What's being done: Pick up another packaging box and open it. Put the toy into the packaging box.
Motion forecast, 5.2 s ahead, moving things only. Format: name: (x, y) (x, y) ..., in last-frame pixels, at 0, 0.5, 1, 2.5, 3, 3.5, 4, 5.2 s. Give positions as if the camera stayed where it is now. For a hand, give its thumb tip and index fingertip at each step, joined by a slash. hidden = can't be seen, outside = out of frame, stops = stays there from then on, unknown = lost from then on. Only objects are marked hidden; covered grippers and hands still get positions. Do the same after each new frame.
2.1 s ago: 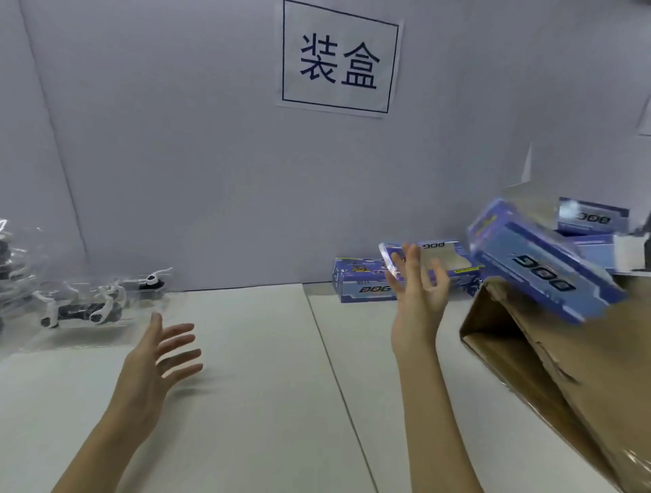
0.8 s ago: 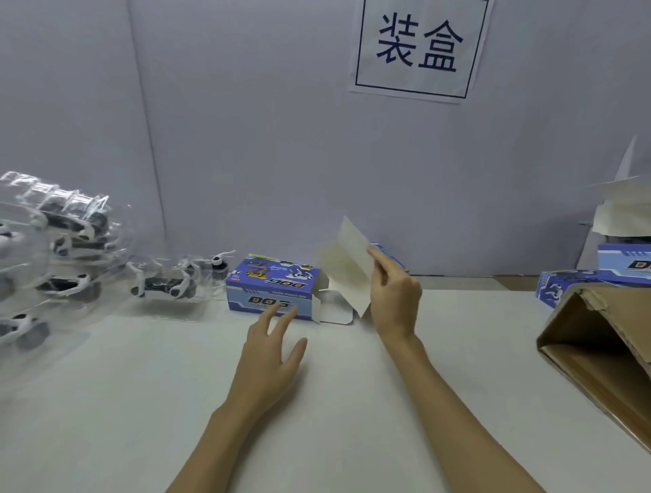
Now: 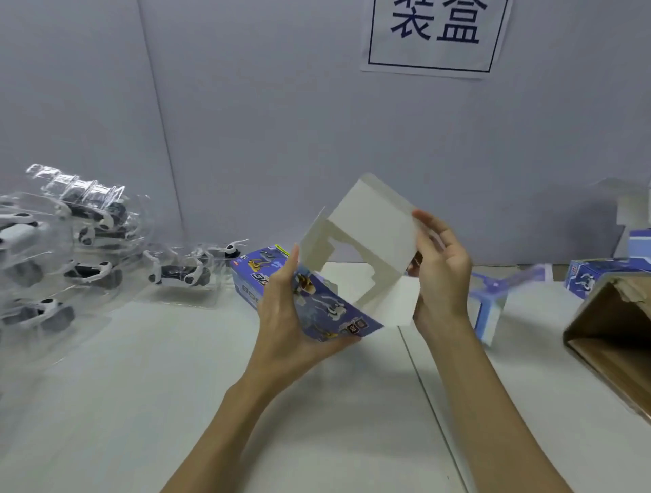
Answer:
blue DOG packaging box: (346, 280) (318, 319) (331, 334) hidden hidden (314, 318) (275, 306) (263, 315)
toy robot dog in clear tray: (180, 272) (180, 272) (180, 272) (180, 272) (171, 273) (218, 184) (345, 216) (302, 216)
left hand: (356, 336)/(294, 251) (306, 277)/(252, 237) (312, 271)/(303, 271) unknown
right hand: (416, 231)/(415, 210) (329, 264)/(357, 204) (358, 248)/(345, 243) (187, 274)/(200, 226) (178, 288)/(205, 253) (230, 219)/(256, 167) (368, 256)/(392, 206) (332, 192)/(321, 148)

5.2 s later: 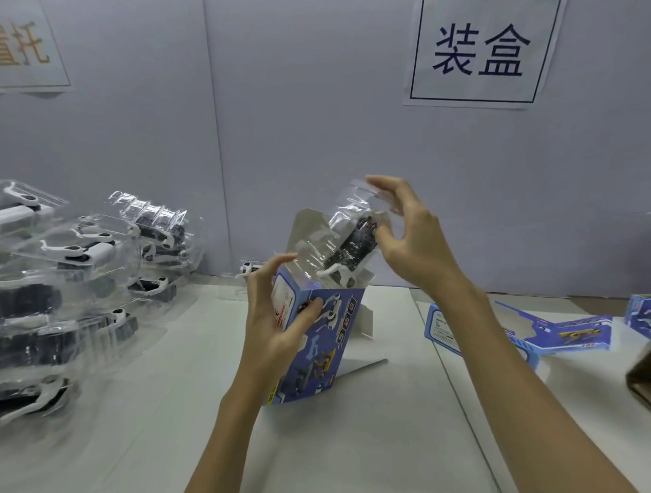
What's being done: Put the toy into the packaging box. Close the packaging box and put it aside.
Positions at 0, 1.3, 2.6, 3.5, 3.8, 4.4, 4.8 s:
blue DOG packaging box: (315, 337) (363, 358) (333, 327) (334, 336) (334, 336) (327, 324) (327, 325)
toy robot dog in clear tray: (351, 244) (353, 295) hidden hidden hidden hidden hidden
left hand: (317, 299)/(294, 258) (352, 303)/(338, 289) (393, 351)/(329, 267) (384, 369)/(362, 284) (383, 368)/(362, 286) (378, 350)/(363, 282) (380, 351)/(365, 284)
right hand: (379, 222)/(371, 182) (404, 278)/(376, 283) (381, 299)/(381, 289) (389, 302)/(383, 271) (386, 306)/(379, 273) (388, 304)/(377, 280) (393, 303)/(376, 273)

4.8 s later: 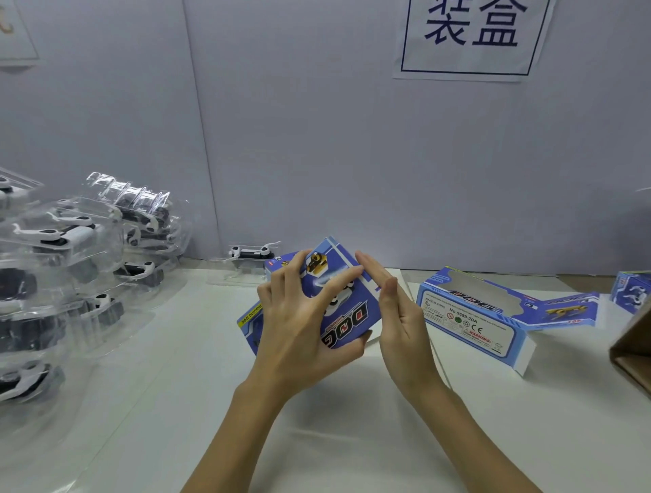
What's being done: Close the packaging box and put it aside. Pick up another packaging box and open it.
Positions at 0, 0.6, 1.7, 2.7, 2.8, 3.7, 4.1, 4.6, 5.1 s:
blue DOG packaging box: (313, 305) (310, 304) (352, 295) (338, 288) (342, 288) outside hidden hidden hidden
blue DOG packaging box: (478, 315) (478, 315) (478, 315) (478, 315) (478, 315) (478, 315) (468, 310) (389, 266) (369, 278)
toy robot dog in clear tray: hidden hidden hidden (340, 283) (345, 283) outside hidden hidden hidden
left hand: (368, 330)/(352, 263) (365, 325)/(329, 252) (337, 313)/(308, 266) (299, 279)/(303, 274) (304, 282)/(306, 276) (259, 273)/(290, 288) (263, 275)/(295, 290) (287, 272)/(308, 274) (324, 310)/(342, 299)
right hand: (379, 282)/(363, 252) (343, 300)/(358, 247) (424, 262)/(395, 254) (388, 283)/(375, 288) (390, 281)/(384, 280) (596, 229)/(597, 245) (456, 326)/(462, 286) (411, 295)/(409, 264) (406, 276)/(440, 239)

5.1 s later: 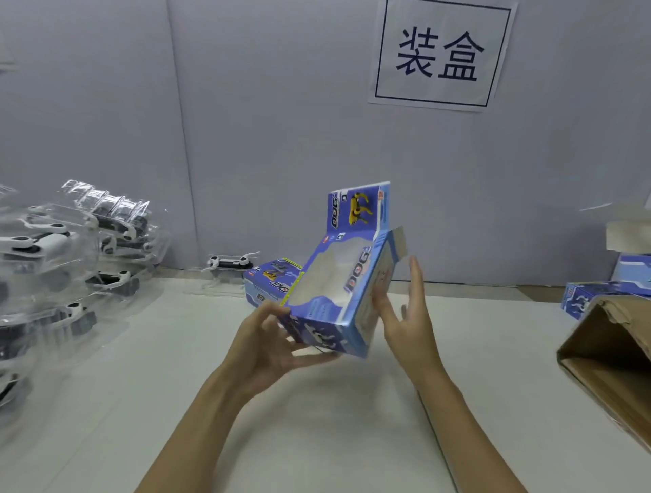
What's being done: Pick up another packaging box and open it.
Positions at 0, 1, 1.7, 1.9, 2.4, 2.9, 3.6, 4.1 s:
blue DOG packaging box: (341, 287) (325, 357) (326, 362) (329, 360) (329, 364) (334, 368) (327, 360) (333, 352)
left hand: (299, 317)/(317, 307) (309, 297)/(304, 273) (301, 284)/(294, 254) (307, 287)/(308, 264) (310, 290)/(302, 256) (324, 299)/(315, 288) (324, 308)/(302, 262) (333, 305)/(312, 269)
right hand: (375, 285)/(406, 252) (355, 291)/(351, 285) (366, 288)/(383, 250) (362, 294)/(357, 271) (359, 285)/(357, 269) (347, 299)/(349, 284) (376, 284)/(362, 275) (393, 279)/(383, 265)

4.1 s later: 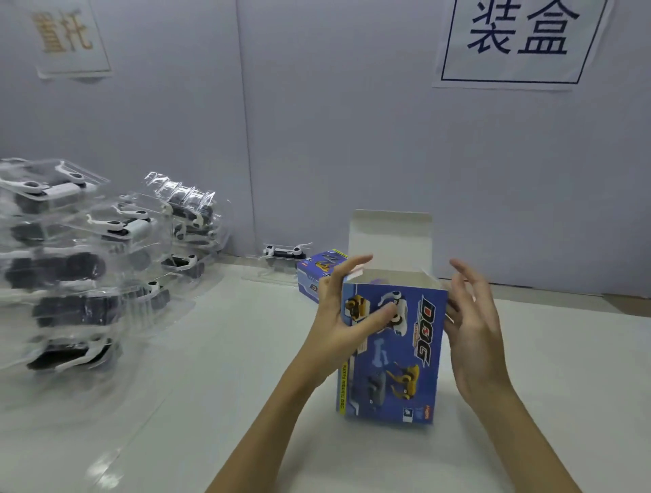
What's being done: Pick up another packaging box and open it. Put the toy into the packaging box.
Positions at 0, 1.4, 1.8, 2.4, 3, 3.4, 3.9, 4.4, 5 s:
blue DOG packaging box: (392, 349) hidden hidden (312, 317) (266, 283) (273, 289) (286, 291) (291, 302) (284, 301)
toy robot dog in clear tray: (56, 270) (56, 270) (82, 265) (280, 228) (355, 305) (366, 324) (384, 324) (392, 321) (373, 318)
right hand: (459, 277)/(446, 261) (63, 354)/(22, 240) (72, 312)/(87, 246) (291, 252)/(302, 219) (361, 335)/(373, 292) (385, 314)/(388, 335) (417, 334)/(405, 300) (417, 342)/(411, 303) (388, 327)/(414, 300)

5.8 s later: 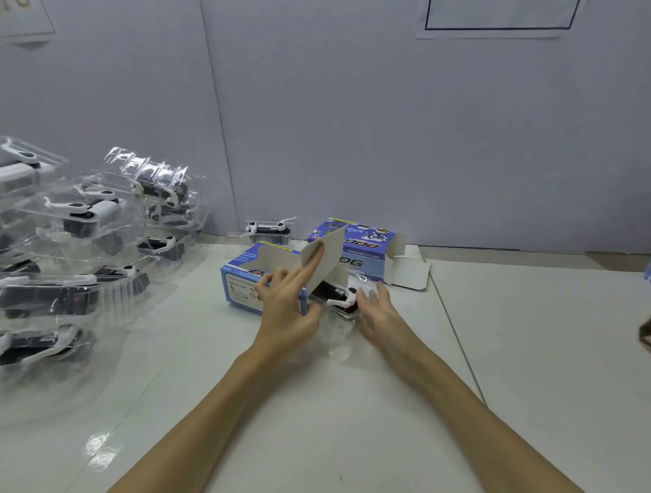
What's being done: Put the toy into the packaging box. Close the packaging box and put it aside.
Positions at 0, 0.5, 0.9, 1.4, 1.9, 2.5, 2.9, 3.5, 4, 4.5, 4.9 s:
blue DOG packaging box: (270, 280) (280, 285) (294, 286) (332, 264) (363, 318) (366, 317) (362, 316) (327, 275) (309, 283) stops
toy robot dog in clear tray: (337, 297) (340, 298) (336, 299) (332, 267) (360, 257) (364, 259) hidden hidden hidden hidden hidden
left hand: (311, 304)/(318, 247) (320, 305)/(330, 246) (344, 299)/(334, 240) (336, 282)/(303, 214) (358, 271)/(345, 248) (357, 265)/(319, 229) (336, 256)/(337, 248) (383, 309)/(317, 223) (355, 321)/(344, 244) (359, 318)/(361, 261) (350, 320)/(357, 267)
right hand: (356, 289)/(364, 271) (360, 278)/(374, 260) (370, 282)/(375, 268) (382, 260)/(387, 256) (378, 253)/(374, 228) (408, 241)/(390, 239) (397, 256)/(389, 244) (380, 265)/(384, 251) (368, 266)/(366, 229) (372, 269)/(368, 232) (376, 268)/(366, 234)

